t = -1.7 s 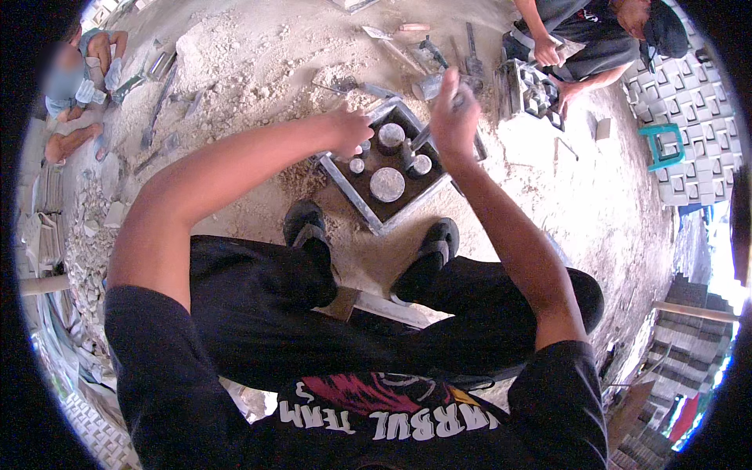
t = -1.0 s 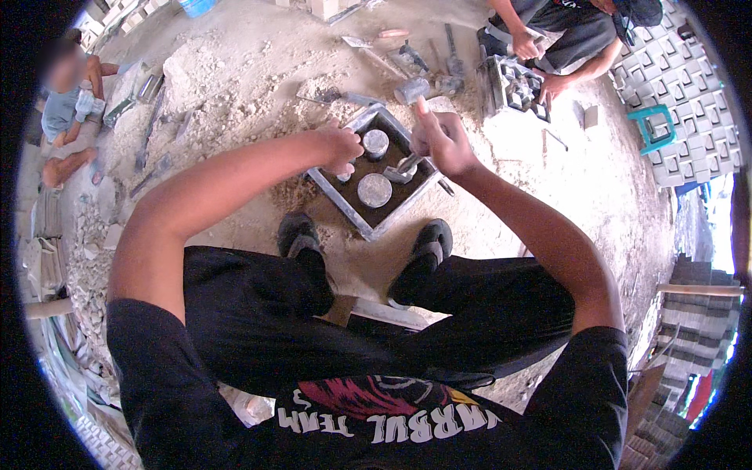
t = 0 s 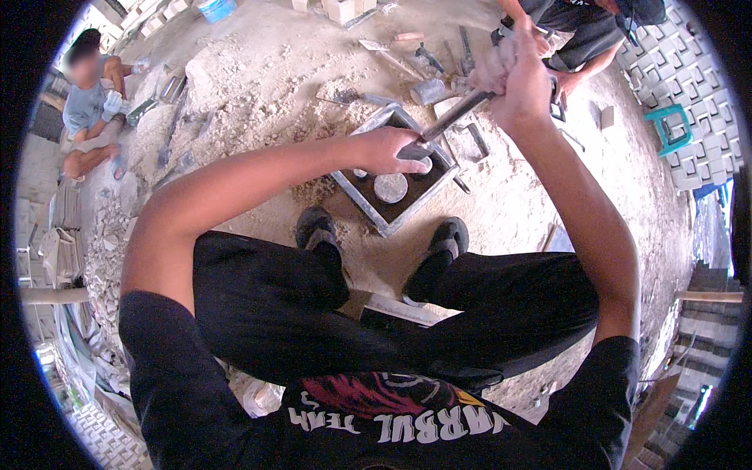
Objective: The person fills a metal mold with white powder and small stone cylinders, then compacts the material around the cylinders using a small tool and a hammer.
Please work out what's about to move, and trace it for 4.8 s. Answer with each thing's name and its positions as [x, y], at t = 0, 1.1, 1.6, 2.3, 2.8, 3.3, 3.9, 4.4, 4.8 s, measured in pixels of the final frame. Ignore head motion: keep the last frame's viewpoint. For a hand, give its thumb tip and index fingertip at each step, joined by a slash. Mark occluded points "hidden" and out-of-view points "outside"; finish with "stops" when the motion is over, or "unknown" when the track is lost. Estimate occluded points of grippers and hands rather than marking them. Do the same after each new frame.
flat-headed metal tamping tool: [444, 122] [413, 135] [419, 139] [446, 161] stops
metal trowel with gray handle: [355, 96] [355, 96] [355, 96] [355, 96] [353, 99] [337, 126] [311, 125] [365, 106] [416, 133]
left hand: [423, 163]/[420, 140] [373, 126]/[387, 97] [373, 137]/[388, 114] [332, 106]/[335, 89] [326, 105]/[324, 95] [294, 149]/[283, 141] [292, 128]/[288, 121] [356, 107]/[347, 91] [419, 143]/[402, 104]
right hand: [522, 24]/[517, 69] [419, 143]/[430, 141] [424, 145]/[436, 142] [384, 92]/[390, 89] [374, 108]/[373, 96] [355, 131]/[350, 121] [326, 134]/[325, 125] [392, 121]/[398, 108] [435, 150]/[443, 135]

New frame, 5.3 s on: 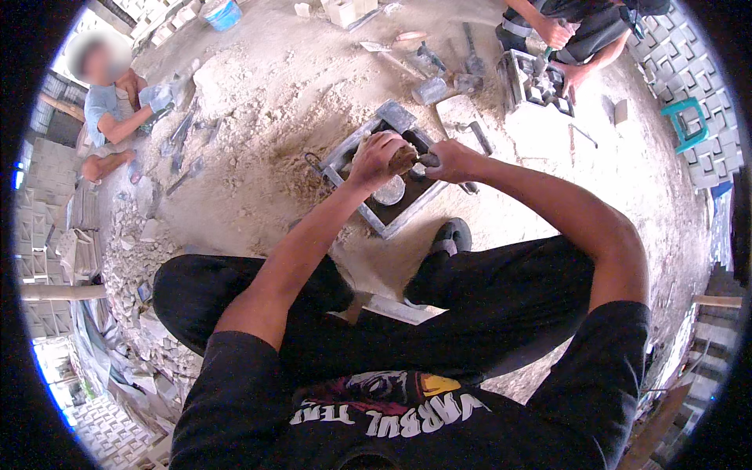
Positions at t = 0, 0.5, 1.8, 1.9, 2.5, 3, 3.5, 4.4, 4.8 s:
metal trowel with gray handle: [411, 157] [413, 151] [422, 136] [422, 136] [417, 145] [415, 145] [431, 130] [427, 137] [430, 141]
left hand: [409, 163]/[407, 146] [404, 147]/[396, 132] [386, 159]/[380, 166] [381, 159]/[376, 164] [410, 165]/[397, 129] [398, 154]/[406, 134] [418, 135]/[411, 124] [425, 156]/[420, 124] [414, 159]/[418, 151]
right hand: [427, 173]/[436, 162] [430, 166]/[439, 153] [457, 149]/[460, 139] [456, 149]/[460, 139] [443, 160]/[446, 148] [438, 159]/[447, 146] [460, 142]/[469, 131] [445, 146]/[465, 134] [463, 148]/[474, 129]

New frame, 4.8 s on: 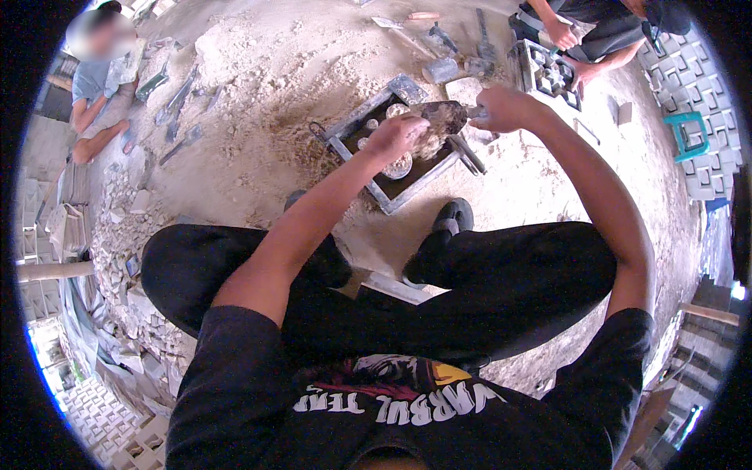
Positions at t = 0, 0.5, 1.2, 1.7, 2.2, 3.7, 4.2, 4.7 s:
metal trowel with gray handle: [444, 116] [448, 109] [443, 107] [440, 96] [435, 98] [397, 62] [390, 60] [372, 89]
left hand: [423, 135]/[428, 127] [417, 183]/[419, 152] [409, 187]/[412, 156] [387, 167]/[395, 137] [401, 142]/[399, 116] [373, 86]/[376, 107] [340, 83]/[342, 96] [274, 140]/[257, 140]
right hand: [475, 128]/[486, 110] [480, 118]/[490, 101] [477, 117]/[489, 102] [475, 113]/[488, 97] [445, 137]/[465, 123] [424, 87]/[430, 76] [408, 74]/[419, 67] [384, 84]/[390, 76]

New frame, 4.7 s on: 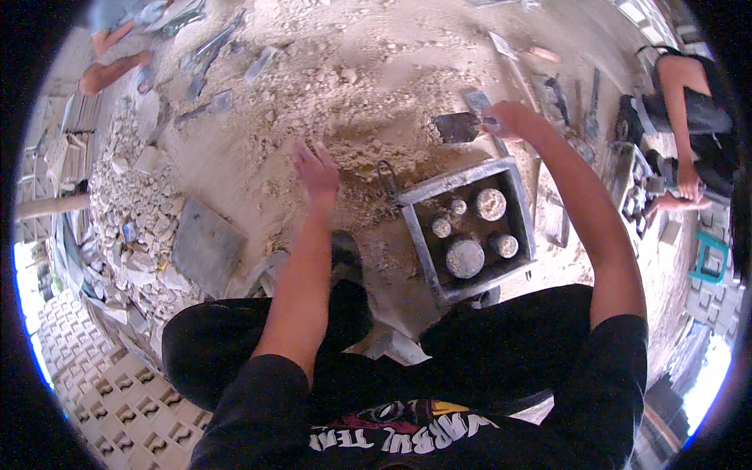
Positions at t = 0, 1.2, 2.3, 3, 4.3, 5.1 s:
metal trowel with gray handle: [462, 127] [429, 116] [538, 235] [548, 215] [479, 129] [381, 134]
left hand: [322, 146]/[301, 137] [367, 73]/[394, 78] [529, 229]/[529, 193] [499, 217]/[507, 187] [337, 147]/[316, 136] [343, 135]/[337, 129]
right hand: [479, 130]/[487, 119] [452, 125]/[466, 123] [536, 258]/[547, 256] [553, 245]/[569, 239] [501, 130]/[505, 125] [404, 141]/[414, 131]

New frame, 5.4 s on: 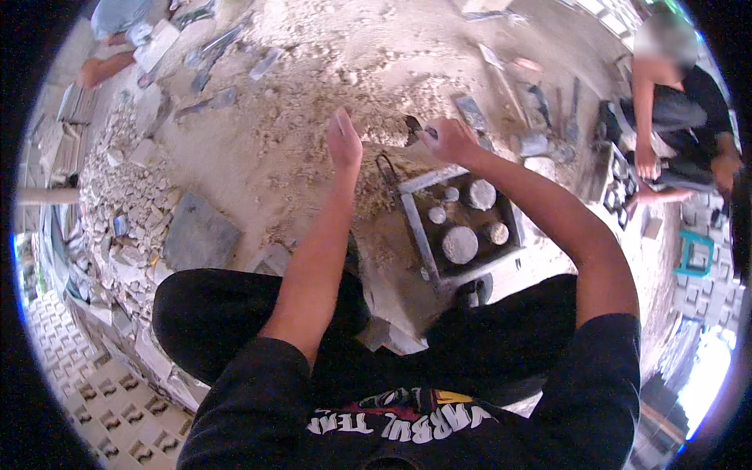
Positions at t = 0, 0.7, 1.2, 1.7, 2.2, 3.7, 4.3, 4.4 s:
metal trowel with gray handle: [399, 129] [458, 145] [462, 161] [467, 112] [425, 108] [386, 122] [461, 207] [461, 209]
left hand: [345, 113]/[349, 112] [424, 144]/[422, 136] [434, 162]/[426, 152] [389, 144]/[384, 141] [324, 144]/[309, 139] [343, 109]/[347, 110] [437, 140]/[446, 157] [444, 143]/[452, 161]
right hand: [419, 136]/[431, 134] [477, 155]/[483, 145] [484, 167]/[489, 155] [494, 124]/[499, 116] [443, 104]/[450, 91] [400, 128]/[415, 123] [487, 214]/[497, 203] [485, 216]/[495, 205]

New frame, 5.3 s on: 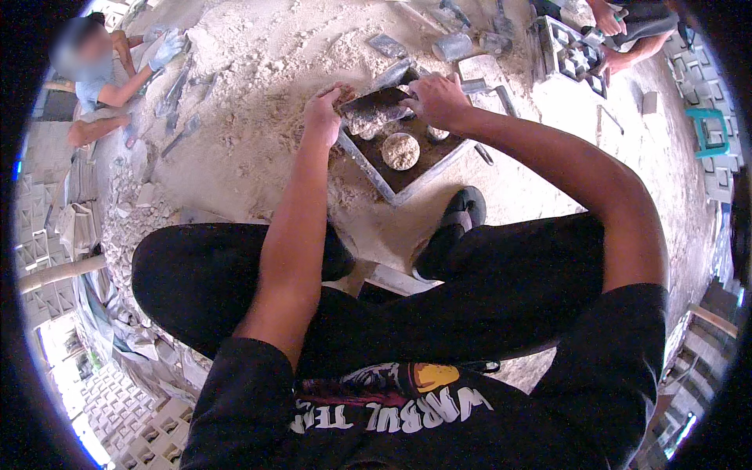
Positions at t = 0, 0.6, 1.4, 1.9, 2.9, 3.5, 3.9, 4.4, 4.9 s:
metal trowel with gray handle: [381, 110] [448, 58] [442, 50] [451, 63] [453, 76] [455, 72] [456, 64] [450, 78] [439, 76]
left hand: [343, 94]/[351, 90] [408, 111]/[393, 85] [411, 122]/[401, 92] [429, 124]/[415, 88] [424, 135]/[421, 101] [446, 148]/[448, 117] [399, 114]/[390, 86] [396, 108]/[380, 79] [387, 105]/[376, 80]
right hand: [407, 106]/[415, 94] [482, 60]/[497, 52] [468, 64]/[486, 59] [477, 75]/[494, 69] [473, 85]/[492, 80] [475, 82]/[492, 78] [476, 87]/[491, 85] [474, 97]/[480, 86] [466, 94]/[471, 90]

